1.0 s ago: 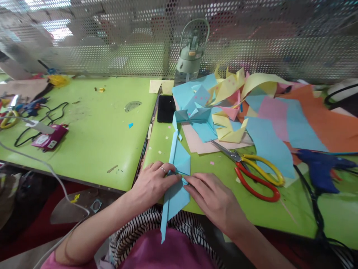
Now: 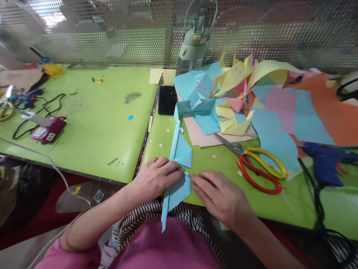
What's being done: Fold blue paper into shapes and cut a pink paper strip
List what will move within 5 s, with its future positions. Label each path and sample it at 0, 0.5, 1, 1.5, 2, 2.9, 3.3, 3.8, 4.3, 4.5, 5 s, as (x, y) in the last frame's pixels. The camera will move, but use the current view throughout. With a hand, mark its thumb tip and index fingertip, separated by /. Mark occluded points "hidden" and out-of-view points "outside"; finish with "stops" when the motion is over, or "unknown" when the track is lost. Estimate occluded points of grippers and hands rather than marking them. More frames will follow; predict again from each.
left hand: (175, 175)/(182, 170) (176, 177)/(185, 171) (171, 173)/(181, 166) (174, 174)/(182, 168) (173, 173)/(179, 166) (175, 176)/(182, 172) (175, 174)/(183, 171) (170, 177)/(177, 169) (183, 189)/(182, 170) (182, 188)/(182, 170) (181, 185)/(181, 170)
right hand: (196, 183)/(191, 175) (198, 183)/(192, 172) (194, 183)/(189, 173) (193, 183)/(188, 172) (193, 183)/(187, 171) (197, 183)/(190, 172) (199, 183)/(189, 173) (196, 186)/(187, 172) (188, 189)/(186, 175) (189, 190)/(186, 175) (192, 193)/(189, 178)

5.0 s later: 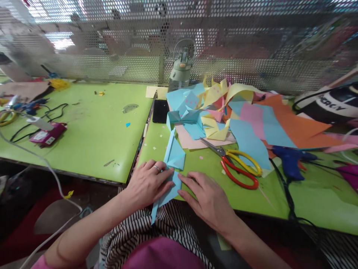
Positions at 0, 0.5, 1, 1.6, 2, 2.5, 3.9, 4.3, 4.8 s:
folded blue paper glasses shape: (171, 173) (169, 168) (166, 163) (165, 163) (166, 165) (167, 167) (167, 166) (168, 167) (170, 167)
left hand: (172, 182)/(172, 170) (155, 191)/(167, 180) (151, 165)/(167, 160) (166, 164)/(168, 161) (168, 161)/(165, 163) (164, 164)/(170, 166) (157, 161)/(168, 163) (161, 164)/(174, 164) (176, 163)/(175, 165)
right hand: (181, 188)/(179, 176) (194, 176)/(190, 166) (174, 169)/(171, 161) (175, 165)/(173, 162) (176, 167)/(176, 163) (181, 167)/(180, 166) (180, 162)/(182, 166) (180, 163)/(182, 167) (182, 166)/(183, 167)

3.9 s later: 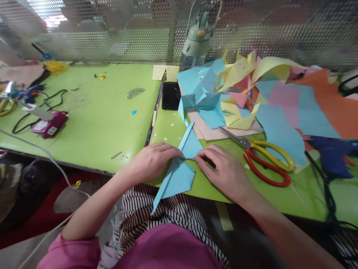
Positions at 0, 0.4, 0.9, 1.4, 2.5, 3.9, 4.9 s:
left hand: (170, 155)/(182, 156) (174, 158)/(190, 158) (192, 156)/(189, 158) (191, 156)/(189, 158) (192, 158)/(189, 158) (191, 157)/(189, 156) (184, 157)/(188, 158)
right hand: (197, 156)/(199, 160) (197, 157)/(199, 161) (199, 161)/(200, 162) (203, 164)/(199, 162) (205, 163)/(195, 156) (205, 165)/(194, 158) (198, 163)/(195, 156)

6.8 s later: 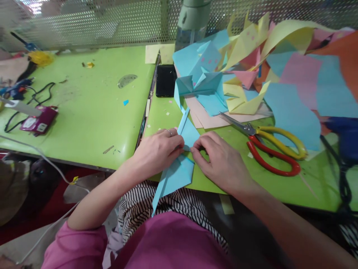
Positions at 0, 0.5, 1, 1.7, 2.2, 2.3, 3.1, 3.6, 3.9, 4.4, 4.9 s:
folded blue paper glasses shape: (180, 152) (181, 153) (181, 153) (181, 153) (181, 154) (180, 153) (179, 153) (186, 144) (173, 128) (185, 129) (192, 150)
left hand: (180, 148)/(179, 148) (179, 146)/(177, 148) (179, 146)/(178, 148) (180, 146)/(178, 148) (183, 146)/(178, 146) (183, 146)/(178, 145) (181, 145)/(178, 142) (151, 181)/(160, 172) (167, 168)/(164, 148) (188, 186)/(186, 149) (135, 145)/(140, 132)
right hand: (193, 147)/(196, 151) (194, 147)/(196, 152) (198, 146)/(193, 146) (202, 157)/(188, 149) (203, 158)/(190, 149) (204, 158)/(191, 149) (212, 161)/(208, 153) (236, 154)/(243, 131) (198, 158)/(187, 142) (191, 150)/(194, 151) (210, 154)/(220, 159)

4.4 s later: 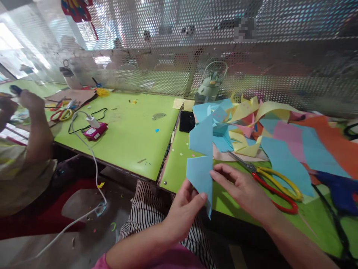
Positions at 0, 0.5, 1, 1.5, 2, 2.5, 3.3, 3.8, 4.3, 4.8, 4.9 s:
folded blue paper glasses shape: (204, 157) (208, 174) (204, 173) (202, 172) (203, 161) (229, 162) (200, 179) (201, 174) stops
left hand: (208, 192)/(204, 171) (170, 160)/(170, 153) (173, 168)/(174, 167) (176, 159)/(180, 156) (175, 151)/(175, 152) (183, 150)/(187, 150) (191, 204)/(201, 196) (202, 220)/(203, 191) (207, 213)/(205, 197) (200, 189)/(199, 192) (200, 187)/(198, 190)
right hand: (209, 171)/(209, 174) (221, 177)/(228, 184) (227, 157)/(225, 159) (232, 188)/(234, 183) (239, 166)/(235, 162) unknown

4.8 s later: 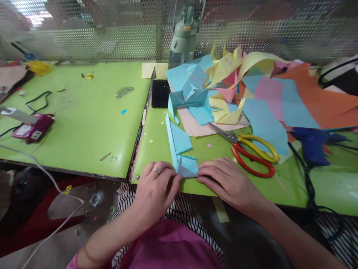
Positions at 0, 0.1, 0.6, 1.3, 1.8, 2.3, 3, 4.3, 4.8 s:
folded blue paper glasses shape: (179, 153) (180, 152) (180, 151) (179, 150) (178, 151) (177, 150) (178, 151) (181, 132) (182, 133)
left hand: (178, 174)/(177, 177) (178, 171)/(176, 175) (176, 175)/(181, 167) (178, 179)/(184, 168) (179, 178)/(181, 166) (179, 176)/(181, 161) (180, 178)/(179, 162) (194, 127)/(194, 126) (193, 133)/(195, 132)
right hand: (199, 175)/(198, 175) (200, 176)/(199, 177) (201, 175)/(199, 177) (197, 177)/(197, 173) (185, 168)/(187, 168) (184, 168)/(180, 160) (196, 177)/(186, 173) (211, 132)/(203, 133) (200, 142)/(200, 138)

